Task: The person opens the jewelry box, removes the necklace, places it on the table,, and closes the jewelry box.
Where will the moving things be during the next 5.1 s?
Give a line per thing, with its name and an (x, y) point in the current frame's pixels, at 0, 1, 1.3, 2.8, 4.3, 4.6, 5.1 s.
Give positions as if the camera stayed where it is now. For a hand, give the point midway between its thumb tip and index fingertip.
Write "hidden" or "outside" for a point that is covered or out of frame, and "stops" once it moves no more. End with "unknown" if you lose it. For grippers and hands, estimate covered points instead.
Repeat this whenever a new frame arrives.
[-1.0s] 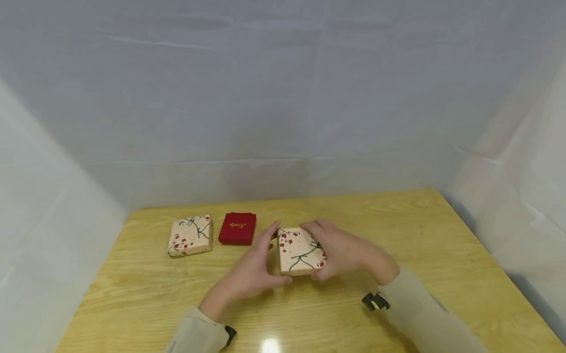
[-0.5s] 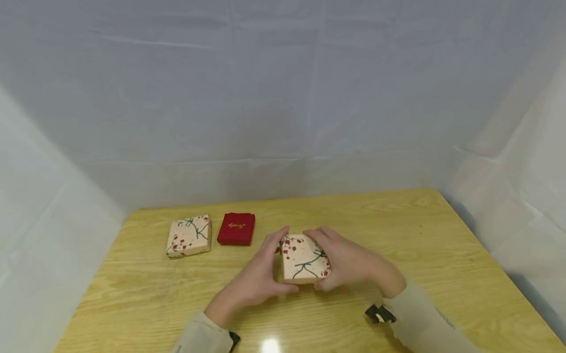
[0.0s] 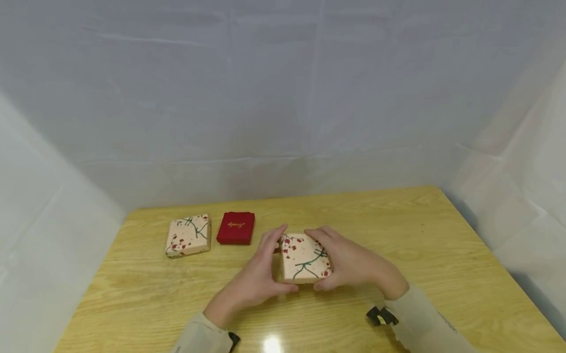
floral-patterned box lid: (305, 257) (306, 256) (306, 256) (308, 256) (359, 250) (377, 258) (393, 270)
jewelry box base with white interior: hidden hidden hidden hidden (299, 264) (298, 270) (298, 277)
black foam insert: hidden hidden hidden hidden (298, 262) (297, 269) (297, 276)
silver pendant necklace: hidden hidden hidden hidden (299, 263) (299, 270) (299, 278)
left hand: (285, 252) (286, 253) (285, 252) (283, 252) (280, 259) (280, 266) (280, 273)
right hand: (301, 255) (301, 255) (301, 255) (302, 254) (352, 245) (369, 254) (388, 265)

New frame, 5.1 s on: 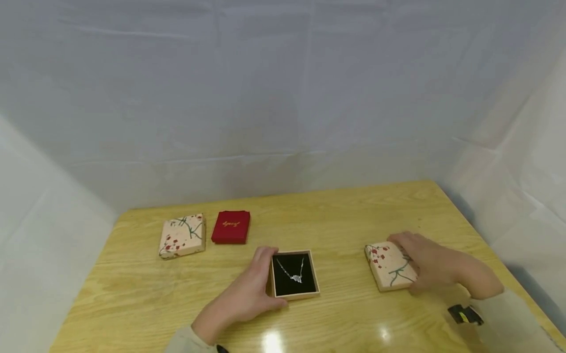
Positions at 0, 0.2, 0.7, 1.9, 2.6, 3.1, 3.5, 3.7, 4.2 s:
right hand: (386, 260) (388, 262) (389, 265) (311, 254) (300, 264) stops

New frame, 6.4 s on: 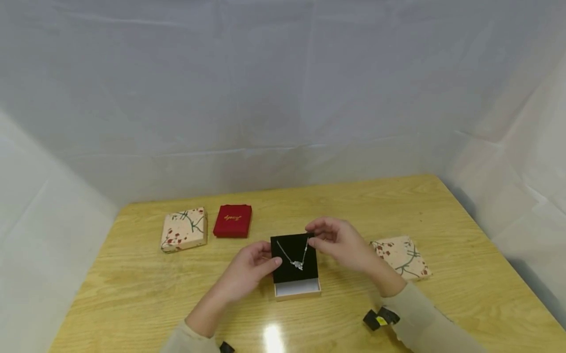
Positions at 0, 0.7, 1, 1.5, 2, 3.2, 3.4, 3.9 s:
silver pendant necklace: (296, 262) (295, 259) (295, 259) (293, 259) (288, 251) (276, 227) stops
right hand: (300, 234) (293, 252) (290, 259) (289, 259) (288, 249) (269, 216) (269, 214) (271, 211)

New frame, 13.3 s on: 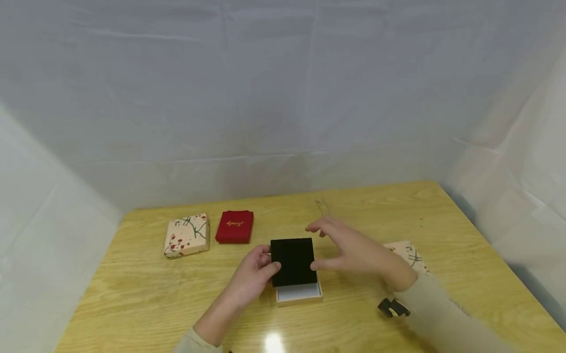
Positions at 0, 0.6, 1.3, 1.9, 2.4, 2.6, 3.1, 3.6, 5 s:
black foam insert: (294, 262) (294, 262) (302, 262) (312, 268) (316, 272) (316, 272) (317, 273) (311, 275) (296, 278)
left hand: (270, 253) (272, 252) (266, 251) (274, 269) (274, 274) stops
right hand: (300, 244) (294, 260) (300, 259) (309, 265) (312, 268) (312, 269) (312, 271) (308, 275) (300, 282)

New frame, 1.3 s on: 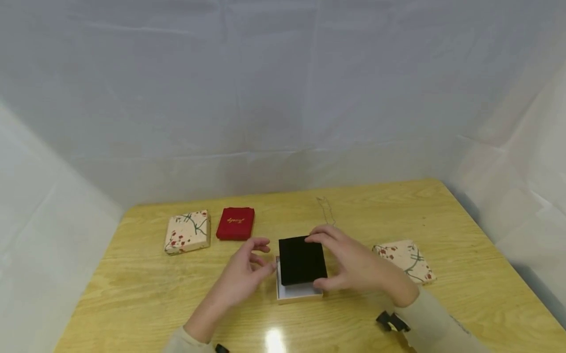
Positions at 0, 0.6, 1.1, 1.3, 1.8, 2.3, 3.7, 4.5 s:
black foam insert: (302, 260) (313, 266) (317, 270) (317, 270) (318, 271) (312, 273) (297, 276) (298, 276)
left hand: (267, 249) (275, 267) (275, 271) stops
right hand: (301, 257) (310, 263) (313, 266) (313, 267) (313, 269) (309, 272) (301, 280) (303, 277)

